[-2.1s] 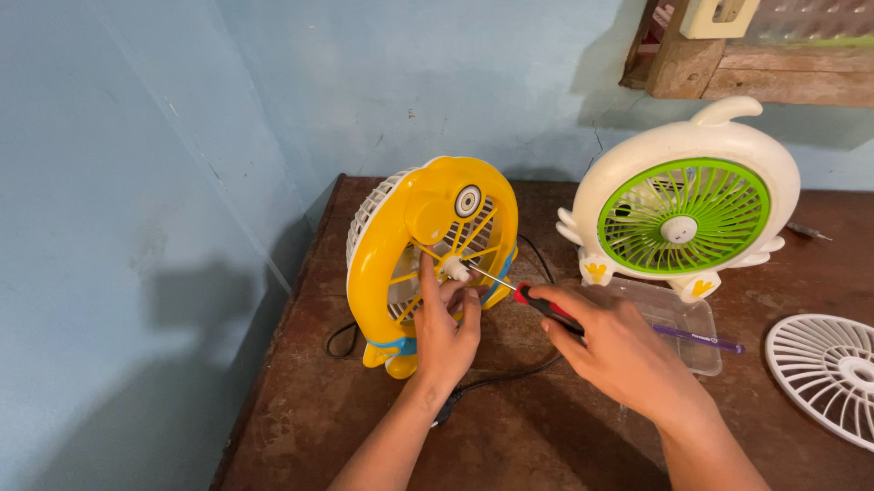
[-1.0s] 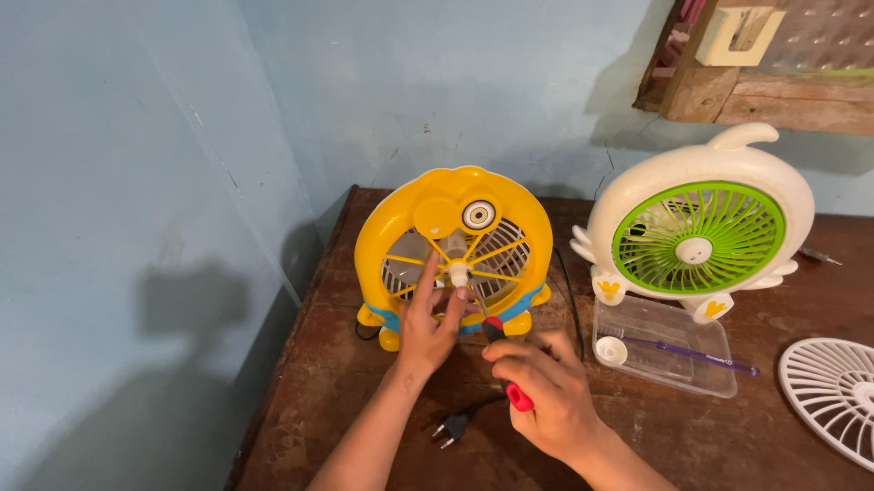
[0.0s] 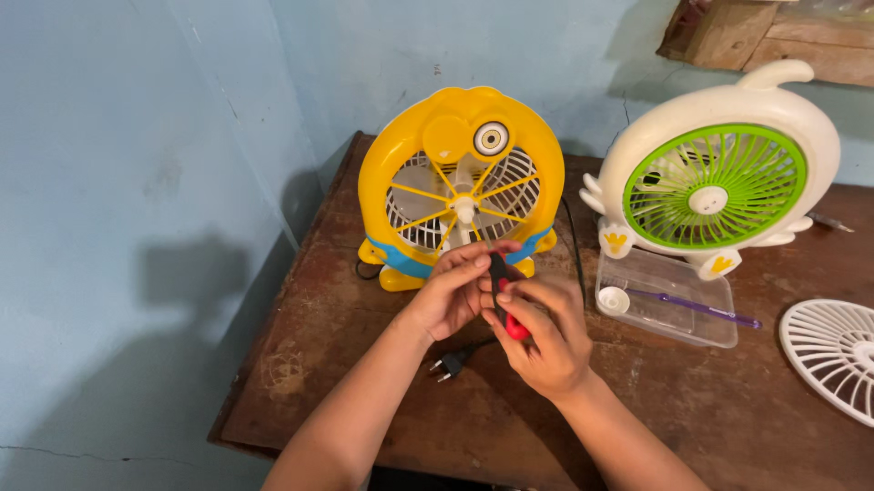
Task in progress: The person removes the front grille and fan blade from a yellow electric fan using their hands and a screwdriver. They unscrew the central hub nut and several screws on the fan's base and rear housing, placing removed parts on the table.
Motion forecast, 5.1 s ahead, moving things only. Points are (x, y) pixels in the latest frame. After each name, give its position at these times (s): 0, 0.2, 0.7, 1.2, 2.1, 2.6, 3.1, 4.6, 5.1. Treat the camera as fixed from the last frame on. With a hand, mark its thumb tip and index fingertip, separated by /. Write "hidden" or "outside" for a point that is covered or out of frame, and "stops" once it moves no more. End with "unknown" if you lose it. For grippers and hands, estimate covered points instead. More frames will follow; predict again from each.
red and black screwdriver: (500, 277) (495, 276) (498, 277) (500, 285) (507, 286) (445, 276) (439, 262) (437, 261) (519, 301)
left hand: (482, 258)/(510, 248) (482, 258)/(503, 257) (476, 262)/(508, 257) (483, 261)/(510, 255) (495, 265)/(518, 243) (455, 229)/(480, 221) (449, 225)/(467, 220) (465, 231)/(465, 214) (547, 291)/(557, 284)
right hand: (488, 310)/(506, 297) (492, 315)/(487, 308) (495, 311)/(505, 314) (490, 313)/(515, 309) (493, 333)/(500, 323) (511, 242)/(517, 225) (487, 216)/(485, 204) (488, 220)/(489, 208) (638, 283)/(637, 276)

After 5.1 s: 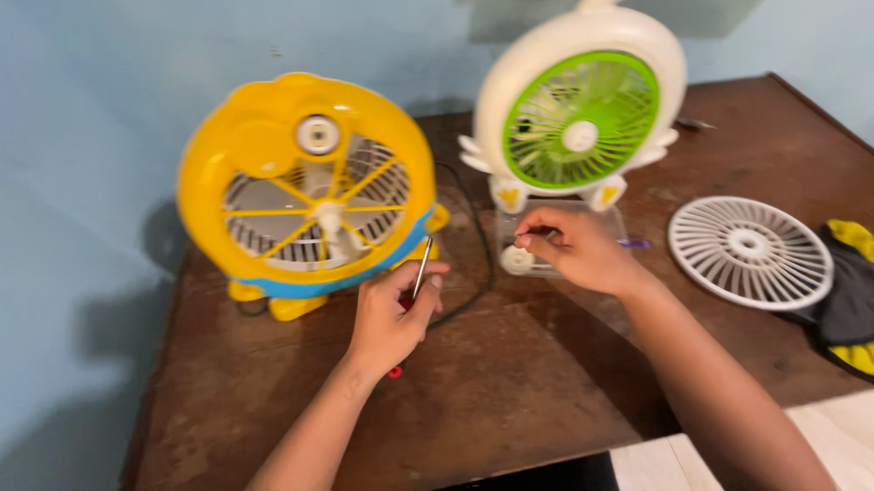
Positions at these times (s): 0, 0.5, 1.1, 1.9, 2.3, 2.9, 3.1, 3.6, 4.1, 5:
red and black screwdriver: (411, 300) (487, 262) (477, 288) (465, 298) (440, 277) (366, 274) (361, 305) (352, 300) (345, 298) (315, 291)
left hand: (435, 282)/(445, 270) (509, 258)/(509, 247) (487, 242)/(507, 245) (405, 254)/(402, 217) (329, 275)/(359, 258) (290, 246)/(291, 235) (302, 256)/(291, 238) (327, 268)/(324, 239) (303, 259)/(288, 228) (306, 258)/(273, 208)
right hand: (525, 244)/(524, 237) (538, 257)/(534, 256) (556, 250)/(543, 242) (471, 336)/(477, 311) (471, 285)/(474, 258) (399, 312)/(401, 272) (366, 349)/(369, 316) (345, 342)/(344, 310) (337, 339)/(361, 301) (330, 320)/(312, 307)

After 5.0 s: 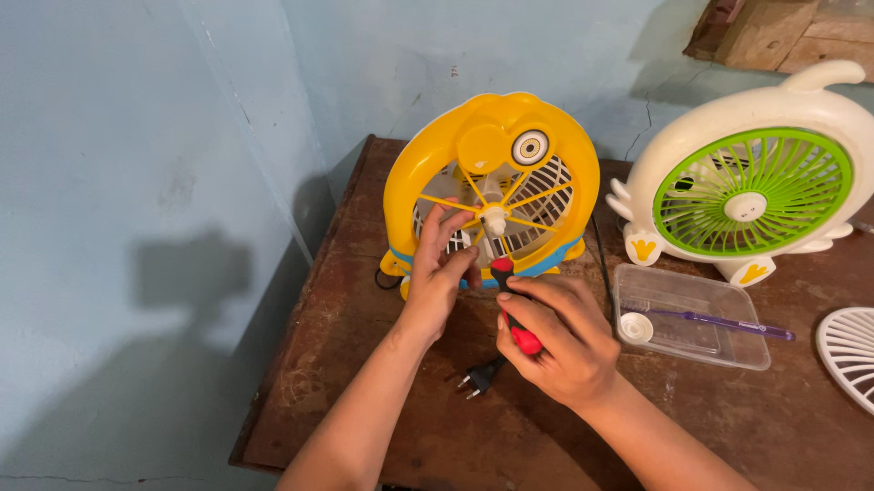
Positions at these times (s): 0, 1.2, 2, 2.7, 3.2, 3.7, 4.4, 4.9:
red and black screwdriver: (505, 281) (523, 288) (526, 286) (530, 283) (524, 289) (532, 287) stops
left hand: (470, 251)/(453, 199) (478, 253)/(461, 200) (507, 273)/(462, 205) (515, 277)/(463, 207) (500, 268)/(460, 204) (509, 273)/(461, 208) stops
right hand: (505, 311)/(506, 294) (521, 313)/(540, 305) (510, 326)/(549, 301) (533, 313)/(534, 323) (522, 319)/(547, 321) (517, 321)/(550, 295) (519, 327)/(541, 299) (540, 317)/(535, 300)

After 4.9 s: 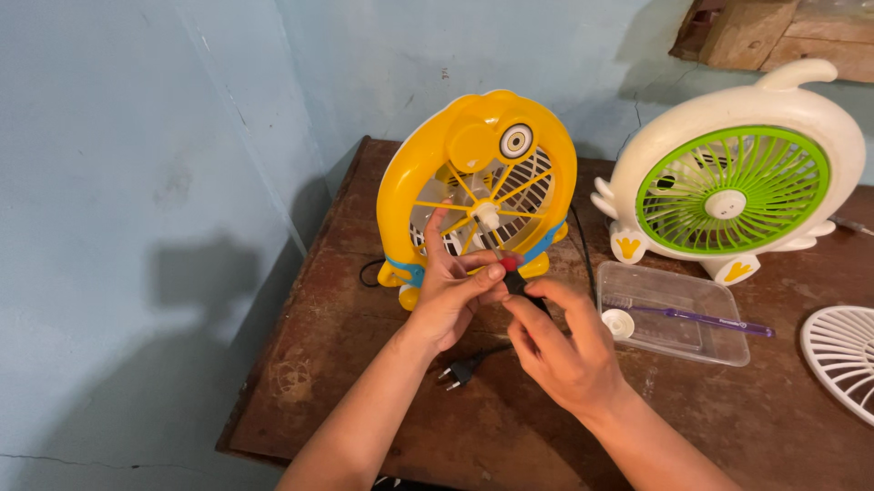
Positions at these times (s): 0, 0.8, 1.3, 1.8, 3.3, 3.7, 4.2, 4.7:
right hand: (521, 312)/(514, 295) (526, 307)/(540, 291) (517, 309)/(532, 285) (516, 314)/(526, 294) (513, 308)/(524, 282) (517, 324)/(498, 303) (520, 317)/(512, 298) (514, 312)/(523, 286)

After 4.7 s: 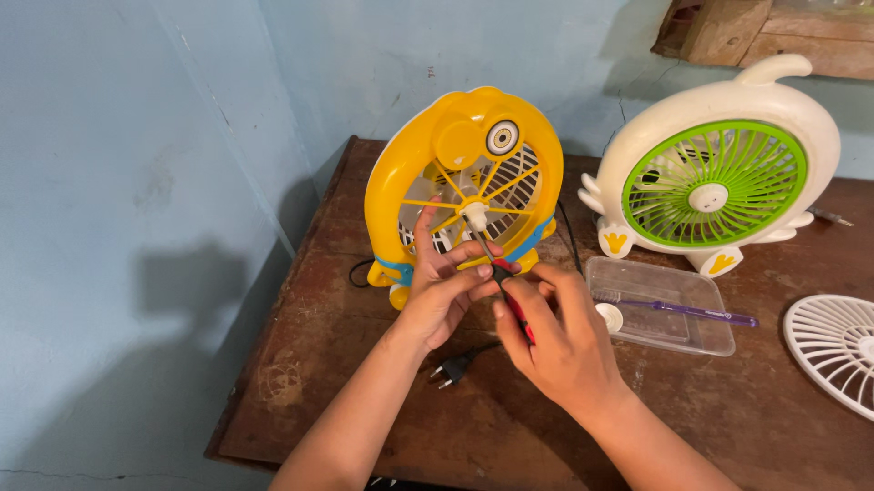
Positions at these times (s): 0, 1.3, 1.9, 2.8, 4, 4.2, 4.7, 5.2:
red and black screwdriver: (503, 277) (498, 283) (484, 311) (444, 368) (510, 311) stops
small white plastic hub piece: (475, 215) (475, 215) (482, 220) (561, 273) (601, 284) (597, 283) (587, 291) (586, 302)
left hand: (483, 268)/(438, 200) (477, 267)/(435, 199) (474, 291)/(433, 216) (495, 279)/(494, 262) (580, 300)/(579, 282) (576, 299)/(574, 286) (567, 291)/(570, 278) (577, 296)/(581, 283)
right hand: (502, 305)/(510, 278) (493, 335)/(488, 318) (483, 240)/(483, 212) (566, 288)/(559, 265) (604, 292)/(596, 268) (603, 291)/(595, 267) (593, 296)/(582, 276) (592, 291)/(579, 290)

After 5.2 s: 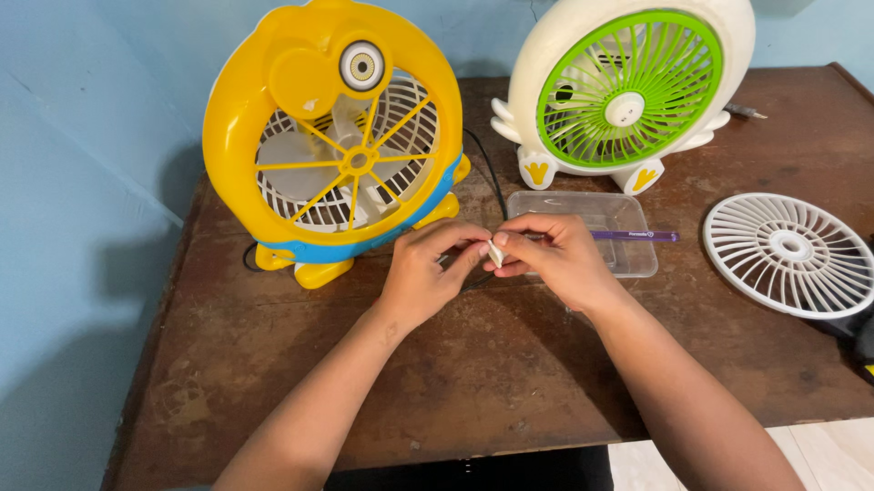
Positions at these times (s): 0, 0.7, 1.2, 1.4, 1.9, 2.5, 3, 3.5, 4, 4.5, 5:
yellow electric fan: (336, 143) (336, 143) (336, 143) (336, 143) (336, 143) (336, 143) (342, 137) (336, 144) (348, 144) (335, 143) (367, 132)
red and black screwdriver: (417, 279) (417, 279) (417, 279) (417, 279) (417, 279) (417, 279) (417, 279) (417, 279) (417, 279) (417, 279) (401, 295)
small white plastic hub piece: (496, 252) (494, 247) (524, 234) (572, 240) (589, 235) hidden hidden hidden hidden (538, 269) (538, 269)
clear plastic tray: (594, 235) (594, 235) (594, 235) (594, 235) (594, 235) (588, 238) (587, 256) (564, 262) stops
purple toothbrush: (606, 235) (606, 235) (606, 235) (600, 218) (605, 214) (617, 240) stops
left hand: (485, 247)/(486, 232) (492, 262)/(473, 254) (517, 253)/(518, 222) (562, 254)/(561, 232) (583, 249)/(581, 226) (535, 290)/(538, 267) (364, 268)/(369, 253) (317, 271)/(318, 256) (313, 252)/(313, 231) (398, 246)/(374, 182) (379, 236)/(362, 200)
right hand: (504, 238)/(492, 238) (576, 254)/(576, 248) (611, 246)/(602, 215) (613, 232)/(602, 208) (623, 220)/(614, 201) (554, 258)/(553, 243) (514, 251)/(509, 231) (421, 166)/(441, 102) (413, 205)/(452, 164) (405, 235)/(442, 193) (397, 334)/(392, 319)

